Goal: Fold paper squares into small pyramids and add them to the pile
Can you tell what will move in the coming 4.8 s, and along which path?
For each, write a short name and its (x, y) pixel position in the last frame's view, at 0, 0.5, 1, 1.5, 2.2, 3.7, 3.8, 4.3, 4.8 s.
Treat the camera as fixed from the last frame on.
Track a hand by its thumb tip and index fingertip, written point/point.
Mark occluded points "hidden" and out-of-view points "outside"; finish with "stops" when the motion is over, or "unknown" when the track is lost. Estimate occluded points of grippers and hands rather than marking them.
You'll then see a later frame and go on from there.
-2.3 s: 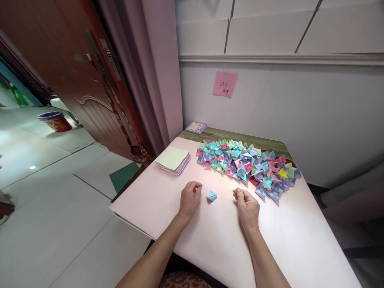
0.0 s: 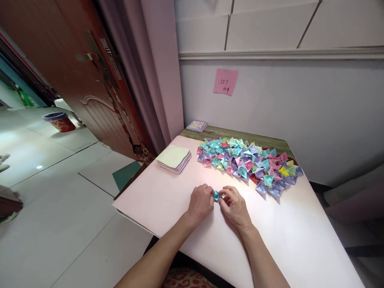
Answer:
left hand: (210, 197)/(215, 197) (213, 196)/(216, 198) (217, 198)/(216, 199) (216, 196)/(216, 195) (217, 195)/(218, 194) (218, 192)/(219, 195) (218, 191)/(220, 193) (216, 195)/(218, 196) (210, 157)/(213, 161)
right hand: (223, 198)/(219, 194) (224, 199)/(219, 198) (226, 203)/(222, 204) (220, 199)/(218, 199) (228, 191)/(228, 186) (229, 192)/(227, 193) (229, 192)/(227, 193) (228, 193)/(225, 194) (240, 193)/(238, 194)

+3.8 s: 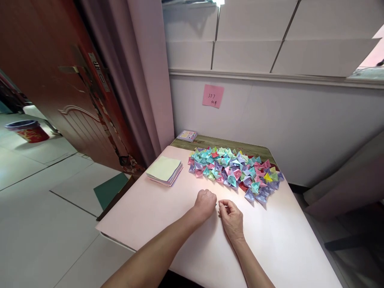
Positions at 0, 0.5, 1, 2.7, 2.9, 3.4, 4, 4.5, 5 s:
pale yellow paper square: (164, 168) (164, 168) (164, 168) (164, 168) (164, 168) (163, 167) (173, 170) (202, 201) (202, 199)
left hand: (211, 203)/(213, 204) (210, 207)/(211, 207) (202, 169)/(205, 173) (217, 199)/(223, 199) (177, 181)/(180, 180) (165, 178)/(167, 181) (171, 180)/(174, 182) (184, 212)/(188, 210) (190, 195)/(191, 186)
right hand: (221, 203)/(220, 204) (220, 204)/(218, 205) (232, 204)/(230, 204) unknown

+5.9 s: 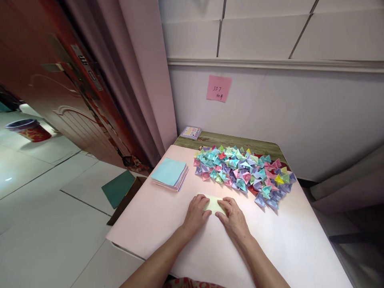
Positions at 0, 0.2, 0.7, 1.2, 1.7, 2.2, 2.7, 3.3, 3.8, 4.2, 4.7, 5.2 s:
pale yellow paper square: (214, 204) (214, 206) (214, 207) (212, 205) (212, 204) (213, 205) (212, 203) (210, 204) (211, 206) (218, 208) (222, 218) (221, 206)
left hand: (208, 210)/(211, 203) (204, 211)/(209, 203) (207, 220)/(215, 215) (211, 220)/(214, 222) (214, 217)/(214, 222) (210, 212)/(211, 217) (212, 214)/(215, 217) (210, 224)/(217, 216) (216, 223)/(216, 220) (212, 208)/(215, 212) (219, 204)/(219, 204) (223, 207)/(223, 207)
right hand: (220, 211)/(218, 203) (227, 211)/(222, 205) (225, 224)/(219, 215) (226, 220)/(223, 225) (221, 220)/(221, 224) (226, 215)/(226, 218) (225, 214)/(223, 212) (224, 218)/(218, 207) (223, 213)/(227, 218) (233, 206)/(230, 210) (233, 220)/(227, 207) (228, 208)/(230, 213)

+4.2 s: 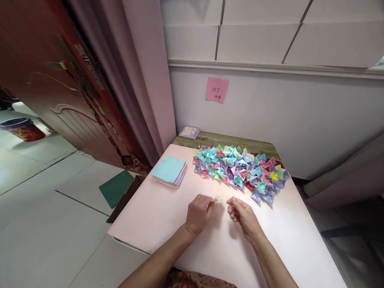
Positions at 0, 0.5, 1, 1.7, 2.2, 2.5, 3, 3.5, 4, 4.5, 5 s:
pale yellow paper square: (217, 200) (220, 205) (219, 196) (221, 200) (220, 208) (223, 214) (225, 216) (227, 212) (224, 209) (219, 200) (221, 196)
left hand: (211, 202)/(213, 206) (217, 197)/(218, 197) (221, 198)/(221, 199) (219, 203)/(219, 203) (219, 209)/(226, 207) (222, 214)/(226, 214) (220, 220)/(222, 220) (221, 222)/(229, 216) (221, 213)/(221, 214) (222, 199)/(221, 205) (223, 197)/(224, 196)
right hand: (230, 200)/(227, 204) (230, 212)/(224, 200) (226, 200)/(228, 205) (236, 197)/(229, 197) (228, 200)/(222, 203) (225, 201)/(224, 205) (228, 214)/(228, 211) (221, 216)/(220, 205) (236, 197)/(230, 190) (223, 198)/(224, 207) (226, 197)/(225, 194)

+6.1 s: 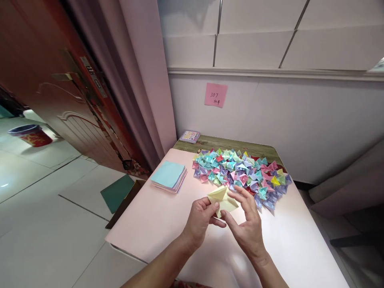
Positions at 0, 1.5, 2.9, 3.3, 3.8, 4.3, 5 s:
left hand: (223, 203)/(225, 201) (223, 208)/(220, 214) (216, 197)/(213, 199) (216, 200)/(217, 200) (218, 200)/(219, 203) (219, 199)/(219, 196) (219, 198)/(221, 195)
right hand: (227, 209)/(228, 198) (224, 208)/(222, 208) (216, 209)/(219, 211) (227, 202)/(224, 204) (227, 204)/(224, 205) (225, 206)/(228, 204) (225, 209)/(224, 206)

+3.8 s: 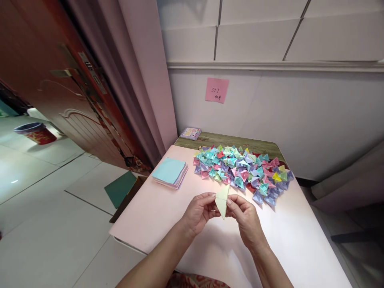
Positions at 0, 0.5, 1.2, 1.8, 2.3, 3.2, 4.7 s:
pale yellow paper square: (222, 200) (223, 199) (223, 198) (222, 197) (228, 196) (220, 209) (221, 206)
left hand: (218, 196)/(220, 199) (219, 194)/(219, 192) (219, 193)/(221, 190) (218, 193)/(219, 190) (223, 199)/(224, 196) (222, 201)/(219, 194) (221, 201)/(216, 192)
right hand: (227, 200)/(224, 201) (225, 202)/(228, 199) (225, 204)/(224, 202) (221, 215)/(218, 201) (223, 202)/(220, 205) (222, 201)/(221, 206) (226, 203)/(229, 193)

